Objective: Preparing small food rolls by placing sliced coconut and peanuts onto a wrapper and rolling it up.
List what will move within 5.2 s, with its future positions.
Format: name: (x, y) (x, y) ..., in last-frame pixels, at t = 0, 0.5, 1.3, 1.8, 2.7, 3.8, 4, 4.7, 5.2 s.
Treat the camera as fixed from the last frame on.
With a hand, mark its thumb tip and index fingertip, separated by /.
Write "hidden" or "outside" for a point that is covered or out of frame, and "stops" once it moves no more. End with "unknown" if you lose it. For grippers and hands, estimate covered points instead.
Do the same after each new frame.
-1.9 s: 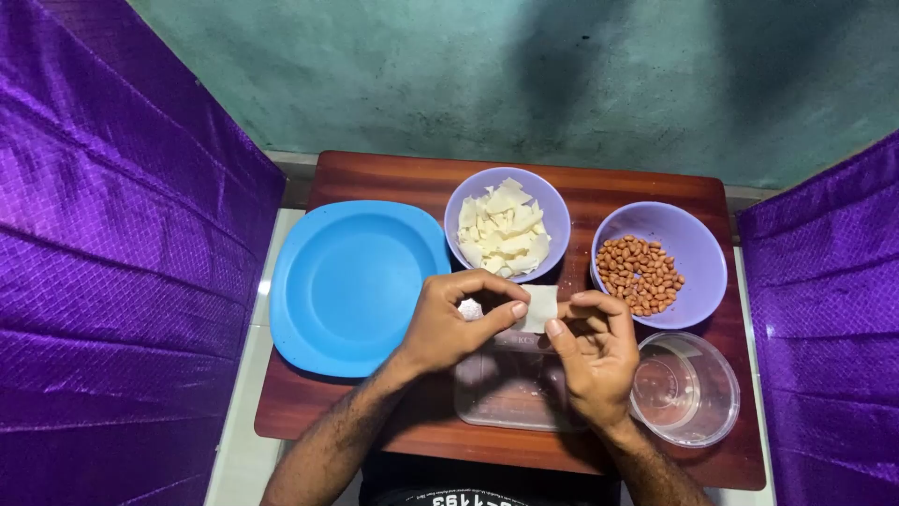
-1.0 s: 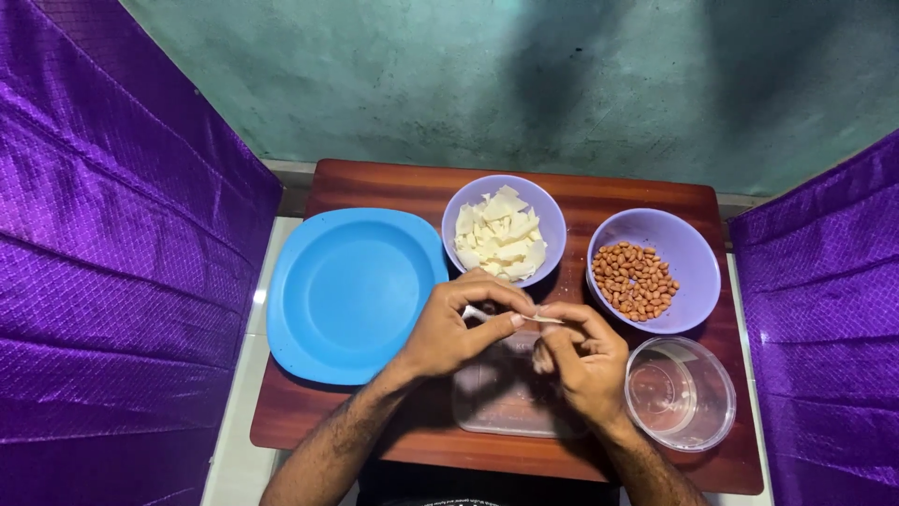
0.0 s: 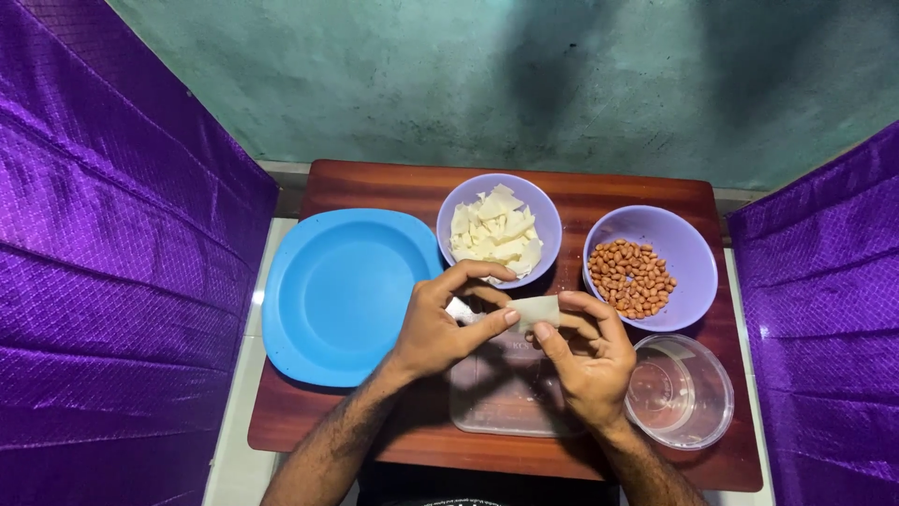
small white square wrapper: (534, 312) (530, 313) (529, 325) (535, 326) (545, 308) (527, 303) (532, 311) (516, 334) (512, 340)
left hand: (516, 315)/(511, 280) (511, 309)/(508, 272) (520, 323)/(521, 272) (515, 322)/(530, 287) (507, 336)/(525, 311) (509, 309)/(510, 321) (504, 327)/(509, 339) (505, 334)/(491, 291) (493, 338)/(479, 295)
right hand: (540, 329)/(563, 298) (545, 326)/(543, 313) (541, 339)/(542, 328) (545, 333)/(547, 322) (550, 328)/(584, 288) (530, 319)/(533, 307) (545, 313)/(557, 287) (518, 341)/(530, 293) (533, 333)/(532, 295)

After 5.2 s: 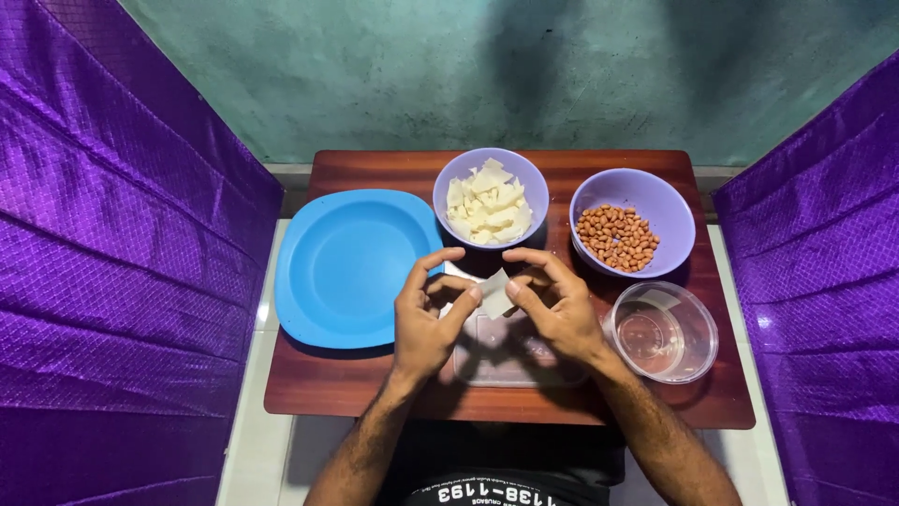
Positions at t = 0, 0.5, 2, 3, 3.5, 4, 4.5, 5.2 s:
small white square wrapper: (494, 294) (506, 335) (514, 325) (519, 323) (517, 327) (526, 346) (521, 340) (529, 334)
left hand: (477, 291)/(461, 252) (489, 347)/(506, 325) (512, 356)/(512, 333) (517, 355)/(513, 332) (518, 354)/(516, 339) (509, 343)/(513, 344) (506, 346)/(504, 344) (528, 350)/(520, 342)
right hand: (514, 287)/(512, 253) (527, 361)/(511, 333) (519, 355)/(521, 338) (525, 353)/(526, 344) (521, 351)/(523, 346) (526, 352)/(525, 347) (536, 342)/(532, 333) (535, 348)/(534, 331)

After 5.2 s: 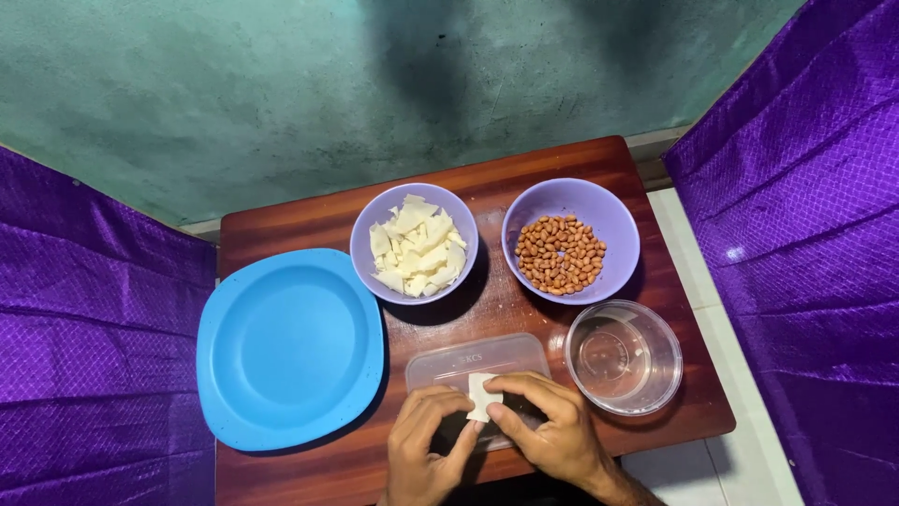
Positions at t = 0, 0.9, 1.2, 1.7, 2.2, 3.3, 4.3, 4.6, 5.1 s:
clear rectangular plastic lid: (479, 395) (486, 372) stops
left hand: (482, 419)/(474, 408) (462, 394)/(449, 366) (450, 388)/(437, 363) (453, 384)/(444, 364) (468, 402)/(467, 393) (502, 322)/(517, 291) (550, 247)/(546, 235) (554, 254)/(540, 243) (542, 249)/(533, 237)
right hand: (492, 407)/(489, 387) (485, 393)/(491, 355) (485, 388)/(490, 363) (479, 386)/(480, 371) (489, 406)/(482, 393) (565, 261)/(550, 250) (597, 257)/(588, 251) (584, 254)/(579, 243) (578, 273)/(577, 258)

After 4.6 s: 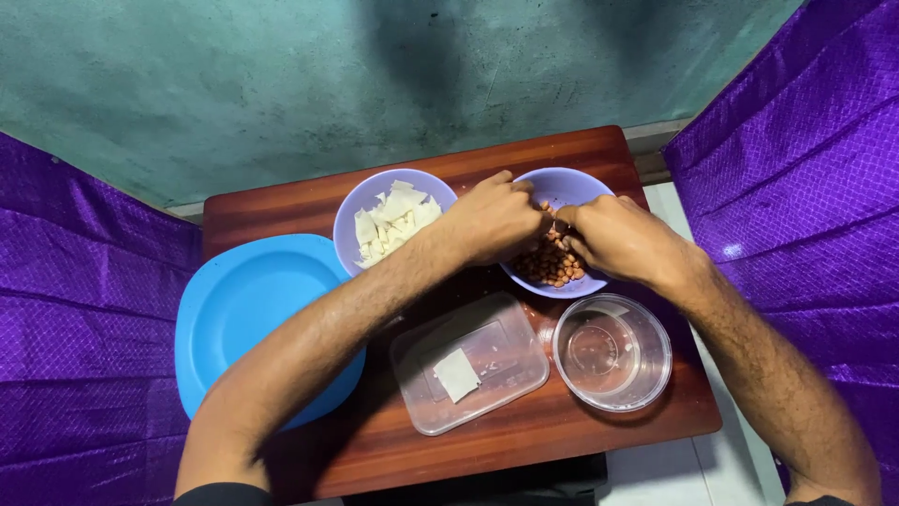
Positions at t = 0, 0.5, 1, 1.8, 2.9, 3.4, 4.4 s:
small white square wrapper: (457, 375) (457, 375) (457, 375) (457, 375) (457, 375) (457, 375) (455, 355)
left hand: (540, 241)/(526, 229) (527, 235)/(518, 222) (523, 241)/(514, 226) (520, 239)/(519, 222) (540, 215)/(542, 217) (480, 321)/(486, 315) (451, 391)/(446, 383)
right hand: (569, 241)/(565, 230) (563, 261)/(563, 245) (570, 236)/(558, 228) (570, 245)/(570, 241) (574, 239)/(571, 235) (551, 268)/(550, 262) (461, 385)/(458, 378)

